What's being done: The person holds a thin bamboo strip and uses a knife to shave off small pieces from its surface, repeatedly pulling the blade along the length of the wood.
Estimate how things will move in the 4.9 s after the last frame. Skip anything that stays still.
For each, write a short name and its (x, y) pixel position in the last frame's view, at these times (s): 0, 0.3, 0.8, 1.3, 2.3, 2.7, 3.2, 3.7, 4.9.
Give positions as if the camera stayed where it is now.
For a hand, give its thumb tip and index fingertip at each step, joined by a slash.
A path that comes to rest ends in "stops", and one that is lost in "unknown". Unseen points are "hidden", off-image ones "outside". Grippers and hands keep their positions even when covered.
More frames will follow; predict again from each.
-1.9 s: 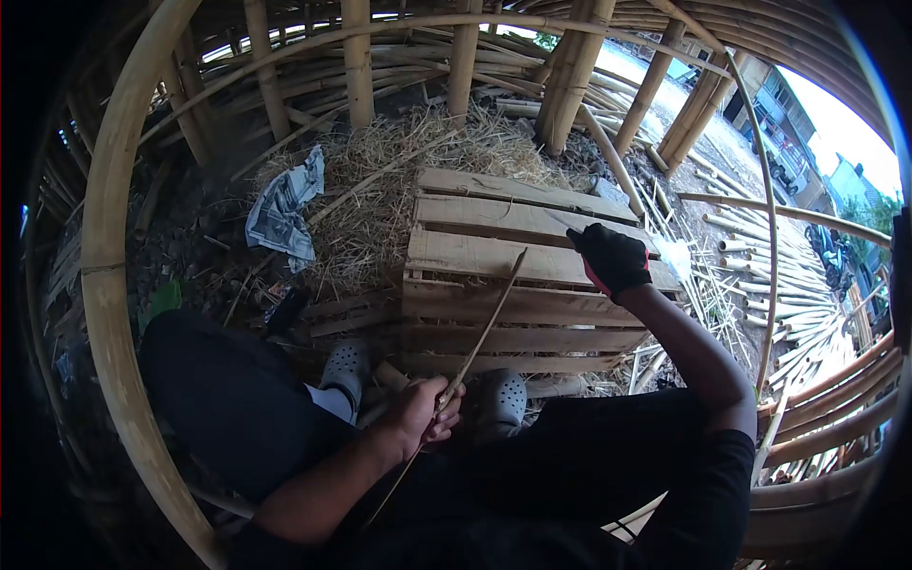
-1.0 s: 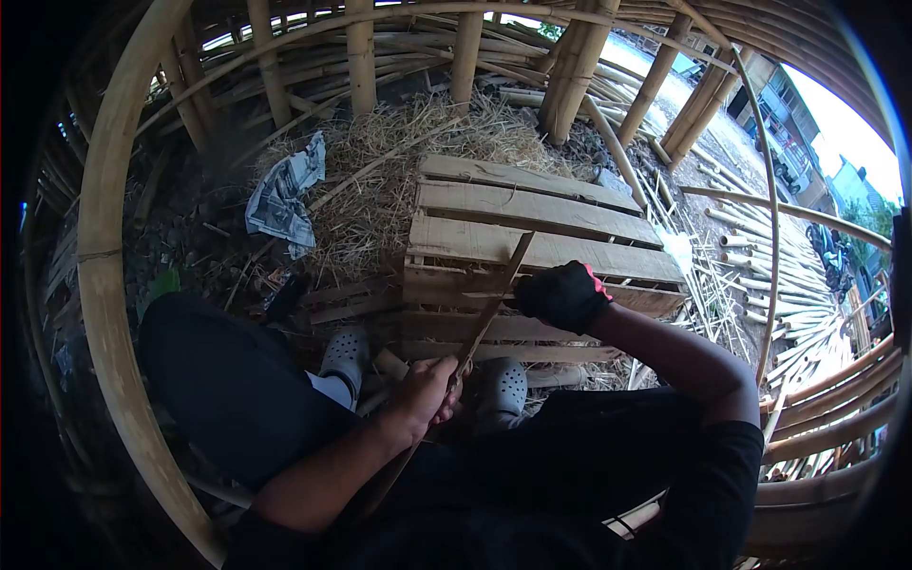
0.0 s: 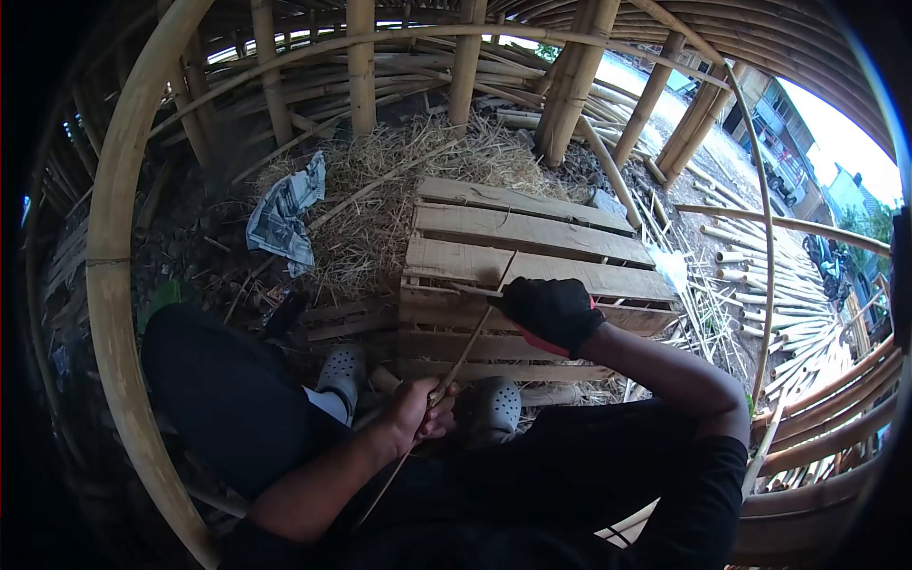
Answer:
thin bamboo strip: (450, 378) (449, 384) (450, 387) (456, 379) (470, 379) (453, 377) (463, 376) (455, 376) (441, 365)
small knife: (484, 292) (466, 343) (562, 245) (472, 354) (603, 229) (542, 248) (577, 257) (483, 324) (498, 272)
left hand: (442, 377)/(452, 391) (445, 378)/(454, 393) (442, 379)/(453, 394) (452, 369)/(456, 393) (450, 387)/(460, 407) (442, 372)/(450, 392) (445, 383)/(455, 403) (446, 372)/(450, 396) (426, 355)/(441, 381)
right hand: (506, 307)/(516, 301) (489, 343)/(497, 334) (569, 245)/(585, 249) (493, 358)/(497, 346) (607, 231)/(624, 239) (551, 253)/(558, 248) (588, 258)/(597, 261) (502, 326)/(517, 321) (530, 281)/(524, 270)

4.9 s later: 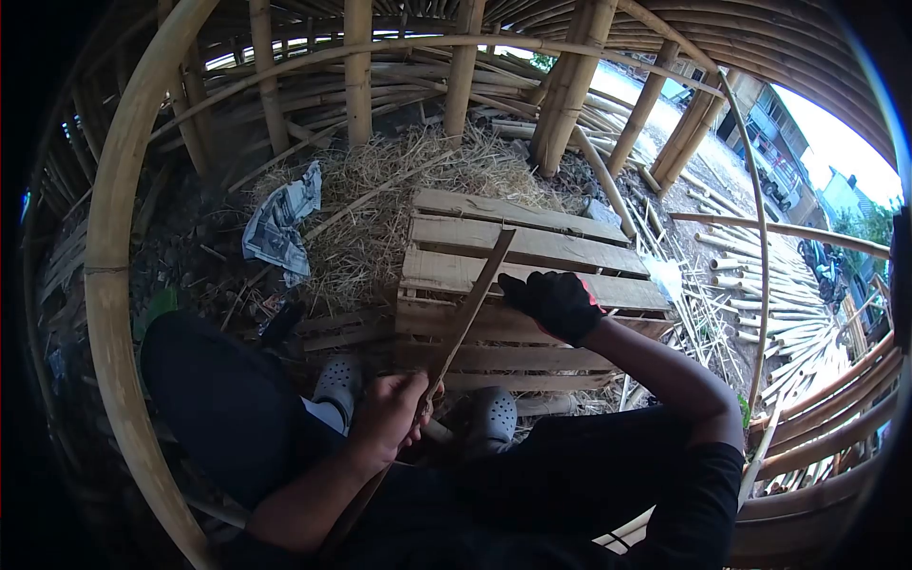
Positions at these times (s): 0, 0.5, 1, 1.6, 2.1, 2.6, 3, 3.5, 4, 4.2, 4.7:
small knife: (493, 284) (493, 239) (541, 229) (586, 219) (526, 215) (495, 210) (491, 209) (475, 214) (536, 213) (578, 201) (531, 209)
left hand: (422, 366)/(437, 392) (435, 376)/(445, 400) (422, 383)/(432, 405) (434, 387)/(440, 411) (436, 386)/(450, 411) (433, 388)/(441, 410) stops
right hand: (525, 293)/(519, 282) (515, 247)/(513, 235) (611, 230)/(616, 237) (596, 226)/(594, 220) (543, 225)/(542, 218) (527, 224)/(516, 210) (517, 218)/(503, 202) (509, 224)/(491, 210) (553, 223)/(552, 217) (573, 213)/(567, 203) (535, 220)/(540, 224)

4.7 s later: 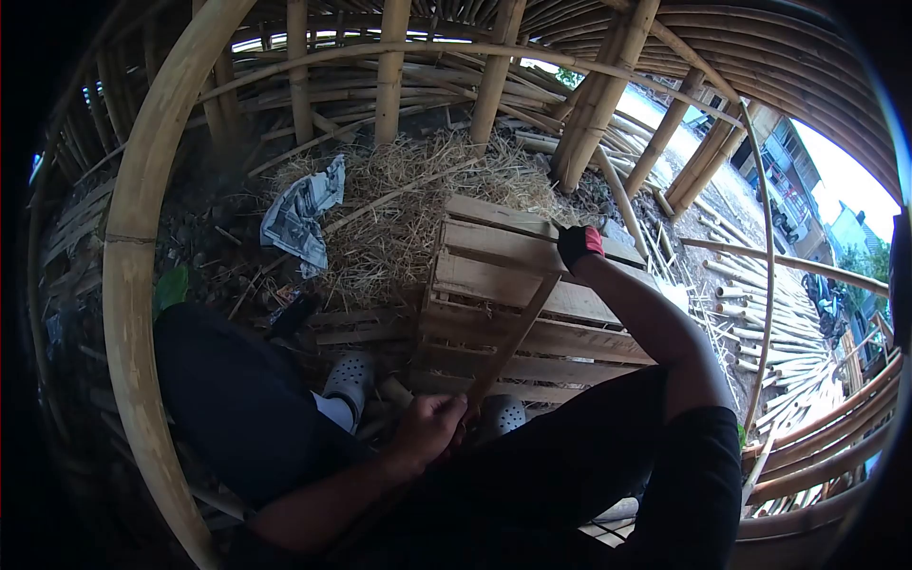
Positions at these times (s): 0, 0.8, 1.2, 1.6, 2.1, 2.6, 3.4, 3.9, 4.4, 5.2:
small knife: (557, 225) (567, 214) (533, 222) (586, 235) (594, 253) (588, 279) (514, 361) (502, 362) (560, 292) (495, 370)
right hand: (560, 236)/(564, 240) (576, 226)/(571, 213) (548, 236)/(543, 227) (588, 229)/(594, 232) (615, 214)/(625, 226) (603, 263)/(618, 263) (519, 373)/(522, 360) (520, 364)/(525, 351) (568, 296)/(583, 296) (511, 372)/(514, 359)

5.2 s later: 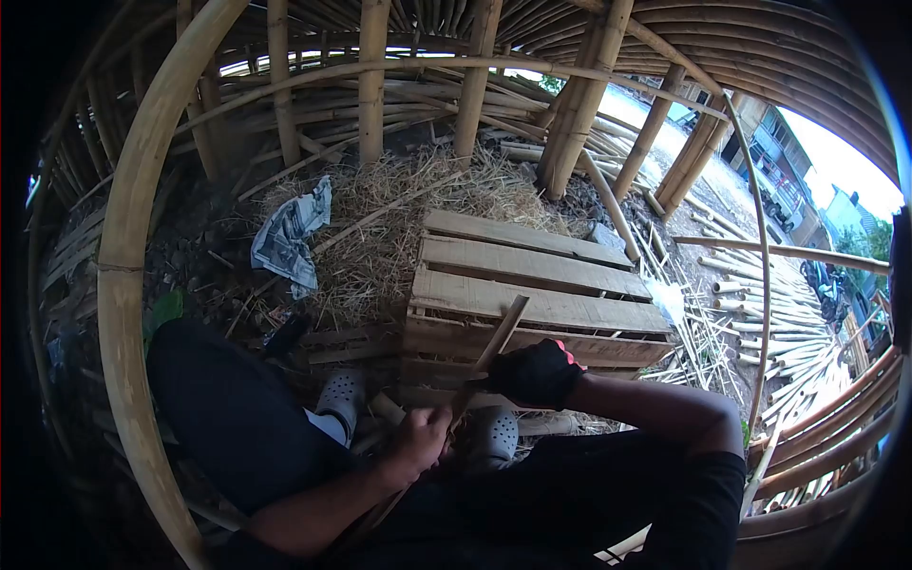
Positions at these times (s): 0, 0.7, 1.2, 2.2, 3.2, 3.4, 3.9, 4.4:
small knife: (475, 382) (481, 363) (524, 291) (569, 279) (545, 277) (467, 385) (493, 337) (577, 286)
right hand: (490, 383)/(493, 370) (503, 366)/(510, 352) (540, 308)/(548, 300) (569, 283)/(584, 293) (553, 293)/(569, 303) (495, 389)/(500, 375) (519, 346)/(525, 340) (580, 292)/(598, 295)

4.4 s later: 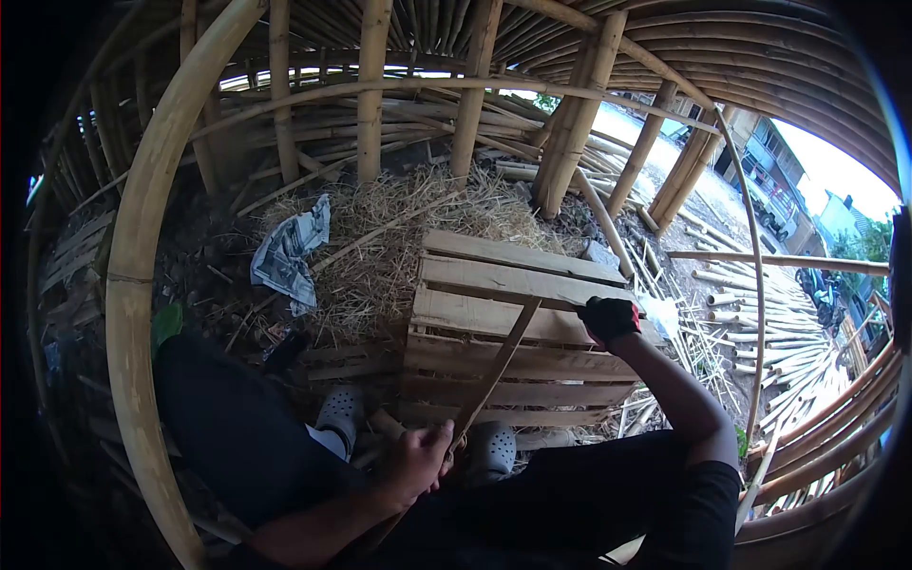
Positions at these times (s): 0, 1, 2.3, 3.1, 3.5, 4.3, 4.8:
small knife: (571, 304) (494, 353) (505, 338) (537, 311) (519, 312) (504, 334) (509, 324)
left hand: (448, 419)/(453, 448) (448, 407)/(453, 429) (448, 414)/(451, 439) (447, 418)/(454, 441) (451, 421)/(456, 440) (457, 425)/(462, 442) (452, 427)/(463, 446)
right hand: (575, 309)/(592, 312) (511, 357)/(526, 351) (522, 341)/(535, 338) (552, 311)/(555, 311) (533, 314)/(543, 341) (516, 335)/(537, 363) (523, 325)/(540, 354)

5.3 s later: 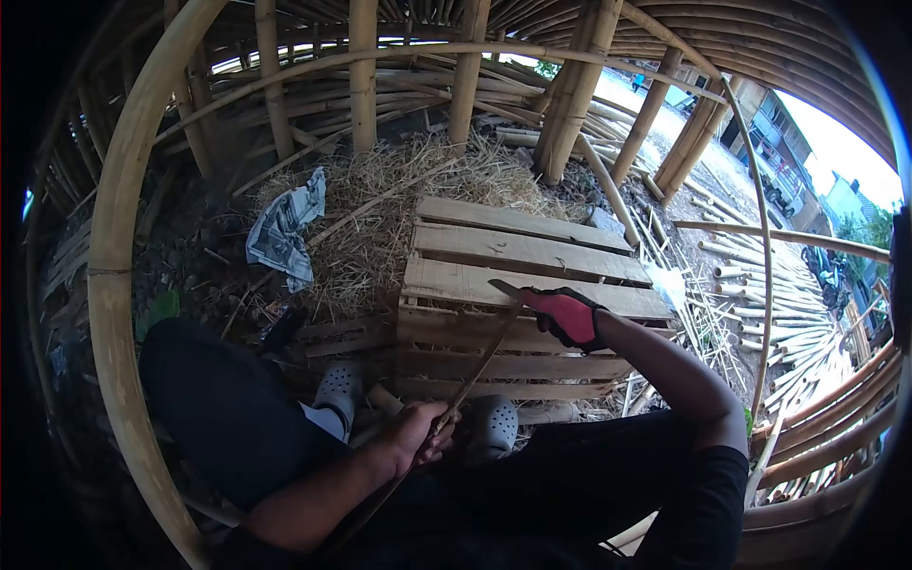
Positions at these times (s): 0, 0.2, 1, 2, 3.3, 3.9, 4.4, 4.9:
thin bamboo strip: (455, 405) (452, 404) (454, 403) (456, 404) (468, 391) stops
small knife: (509, 289) (507, 283) (487, 317) (491, 309) (522, 267) (533, 268) (526, 264) (519, 268)
right hand: (526, 284)/(546, 320) (522, 279)/(542, 316) (500, 308)/(530, 340) (506, 309)/(527, 349) (535, 268)/(548, 306) (552, 268)/(557, 297) (550, 248)/(559, 275) (540, 257)/(550, 280)

